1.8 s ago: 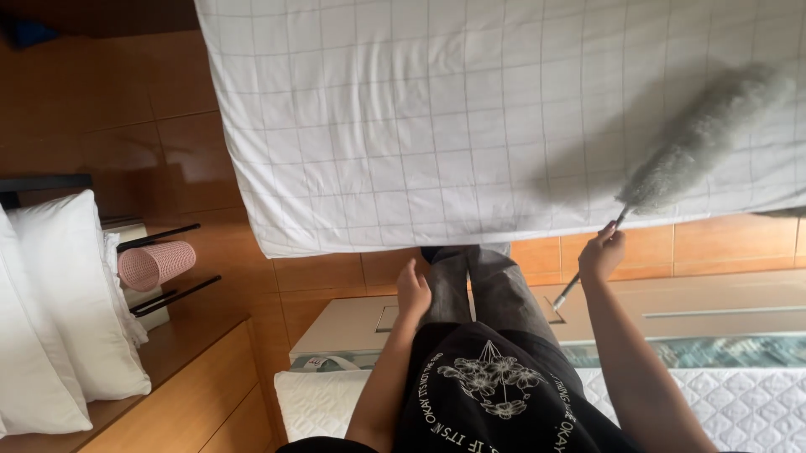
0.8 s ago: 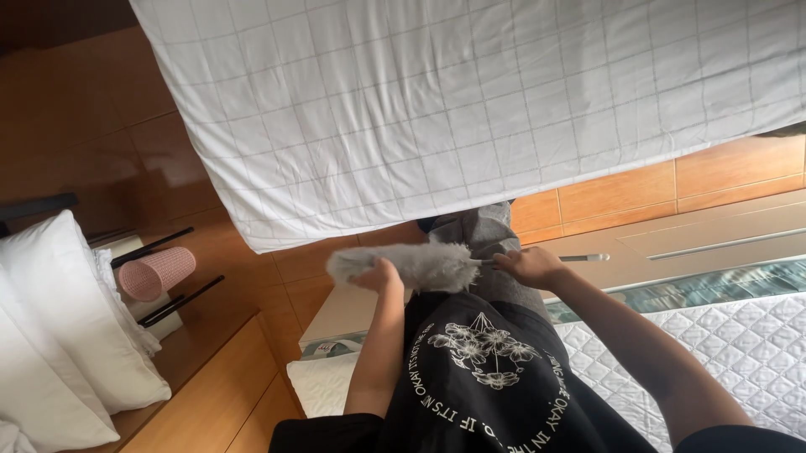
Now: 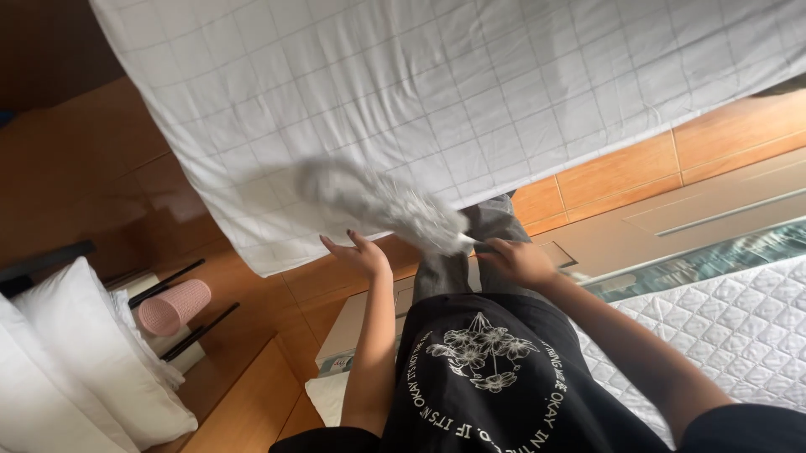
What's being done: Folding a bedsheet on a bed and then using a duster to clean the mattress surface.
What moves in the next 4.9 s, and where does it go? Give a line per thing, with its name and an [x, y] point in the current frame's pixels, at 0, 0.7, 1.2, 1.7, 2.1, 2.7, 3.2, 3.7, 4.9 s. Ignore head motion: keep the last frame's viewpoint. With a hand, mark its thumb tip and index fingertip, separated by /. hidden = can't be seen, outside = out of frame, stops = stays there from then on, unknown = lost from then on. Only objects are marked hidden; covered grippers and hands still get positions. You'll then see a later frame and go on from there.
gray fluffy duster: [412, 216] [775, 168] [498, 40] outside [442, 107] outside [354, 101] outside [318, 319]
left hand: [350, 232]/[322, 242] [425, 211]/[389, 213] [501, 158]/[477, 119] [508, 152]/[479, 105] [489, 167]/[487, 124] [465, 172]/[459, 124] [482, 169]/[458, 132] [473, 176]/[449, 144] [403, 287]/[406, 279]
right hand: [485, 258]/[490, 247] [692, 200]/[684, 197] [564, 133]/[559, 130] [737, 140]/[746, 146] [535, 152]/[527, 146] [752, 130]/[788, 102] [463, 113]/[445, 114] outside [415, 272]/[390, 268]

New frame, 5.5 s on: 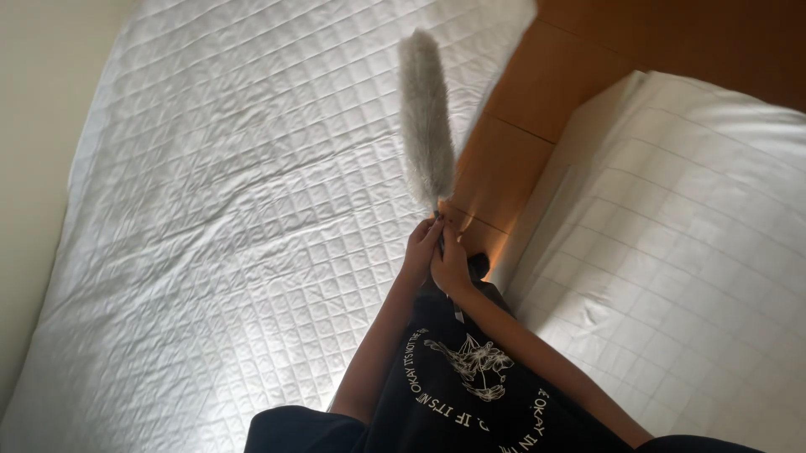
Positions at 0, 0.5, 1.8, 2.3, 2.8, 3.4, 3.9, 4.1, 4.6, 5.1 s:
gray fluffy duster: [429, 145] [372, 157] [398, 159] stops
white grid-patterned bedsheet: [686, 277] [686, 277] [686, 277] [686, 277] [686, 277] [686, 277] [668, 197] [674, 177] [745, 162] [766, 159]
left hand: [439, 221]/[447, 224] [357, 240]/[355, 236] [563, 238]/[551, 242] [631, 117]/[610, 121] [664, 79]/[660, 74] [737, 52]/[726, 58] [704, 82]/[674, 74] [685, 81]/[660, 65] [748, 70]/[732, 43] outside
right hand: [436, 240]/[440, 217] [357, 272]/[360, 245] [587, 315]/[576, 305] [604, 215]/[593, 206] [679, 152]/[666, 139] [631, 156]/[627, 154] [629, 80]/[624, 81] [630, 76]/[626, 76] [659, 85]/[657, 85] [665, 110]/[671, 104]

